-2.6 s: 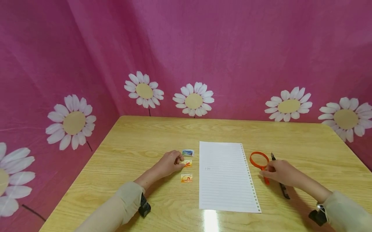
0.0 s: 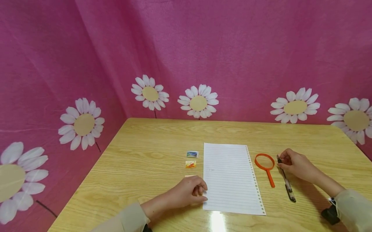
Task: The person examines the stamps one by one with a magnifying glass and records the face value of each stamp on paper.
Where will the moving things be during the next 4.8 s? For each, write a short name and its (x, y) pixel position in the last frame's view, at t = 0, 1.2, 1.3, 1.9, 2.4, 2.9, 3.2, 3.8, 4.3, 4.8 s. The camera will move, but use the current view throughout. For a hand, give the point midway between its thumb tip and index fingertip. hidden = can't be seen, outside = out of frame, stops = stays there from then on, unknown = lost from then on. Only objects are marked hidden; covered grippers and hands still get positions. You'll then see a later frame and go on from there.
black pen: (286, 179) (290, 179) (290, 177) (291, 176) (295, 178) (290, 174) (296, 160) (312, 153) (306, 163) (298, 164)
right hand: (277, 160) (281, 159) (280, 157) (283, 159) (285, 159) (286, 160) (283, 154) (284, 152) (279, 159) (273, 162)

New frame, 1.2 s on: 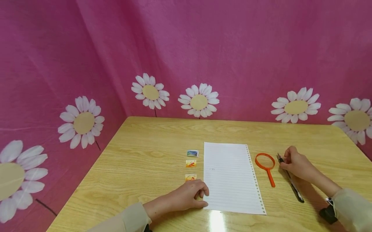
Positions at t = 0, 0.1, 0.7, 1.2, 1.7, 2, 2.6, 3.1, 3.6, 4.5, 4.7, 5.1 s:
black pen: (290, 179) (290, 177) (292, 176) (296, 178) (291, 174) (297, 160) (313, 153) (307, 163) (299, 164) (280, 164) (274, 164) (264, 164)
right hand: (281, 158) (281, 157) (283, 159) (285, 158) (287, 160) (284, 154) (285, 152) (280, 159) (274, 161) (257, 164) (252, 164) (246, 165)

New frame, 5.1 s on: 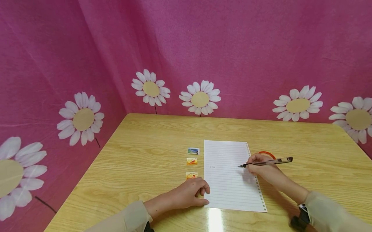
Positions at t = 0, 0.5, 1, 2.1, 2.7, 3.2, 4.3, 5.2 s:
black pen: (266, 162) (257, 161) (253, 161) (252, 162) (251, 162) (252, 162) stops
right hand: (247, 163) (239, 164) stops

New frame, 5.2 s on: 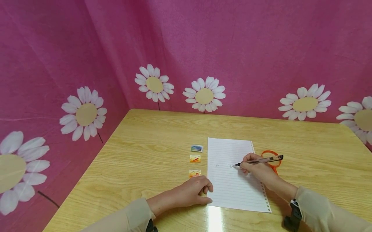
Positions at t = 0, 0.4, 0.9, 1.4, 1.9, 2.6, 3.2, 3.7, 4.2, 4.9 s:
black pen: (259, 160) (259, 161) (258, 162) (259, 162) (259, 162) (260, 162) (265, 162) (274, 163) (282, 165) (296, 166)
right hand: (241, 162) (241, 163) (241, 163) (241, 163) (242, 164) (242, 162) (244, 161) (252, 161) (258, 161) (271, 161)

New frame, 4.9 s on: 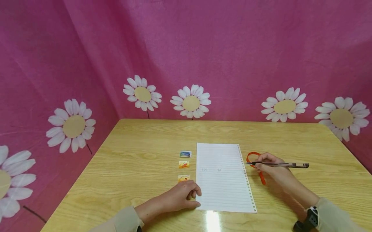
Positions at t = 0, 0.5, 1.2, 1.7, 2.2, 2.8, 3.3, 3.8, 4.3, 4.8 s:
black pen: (277, 164) (286, 165) (300, 165) (306, 165) (309, 164) (307, 164) (298, 169) (300, 171) (288, 173) (285, 175)
right hand: (255, 161) (262, 161) (274, 160) (279, 160) (282, 155) (281, 156) (285, 153) (287, 152) (277, 156) (274, 159)

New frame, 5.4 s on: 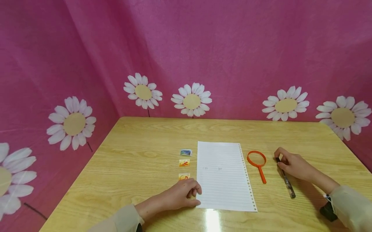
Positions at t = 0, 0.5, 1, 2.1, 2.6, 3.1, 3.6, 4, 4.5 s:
left hand: (202, 195) (199, 183) (193, 170) (186, 155) stops
right hand: (274, 158) (276, 158) (272, 163) (264, 171) (262, 173) (261, 175) (262, 174) (264, 172) (268, 171)

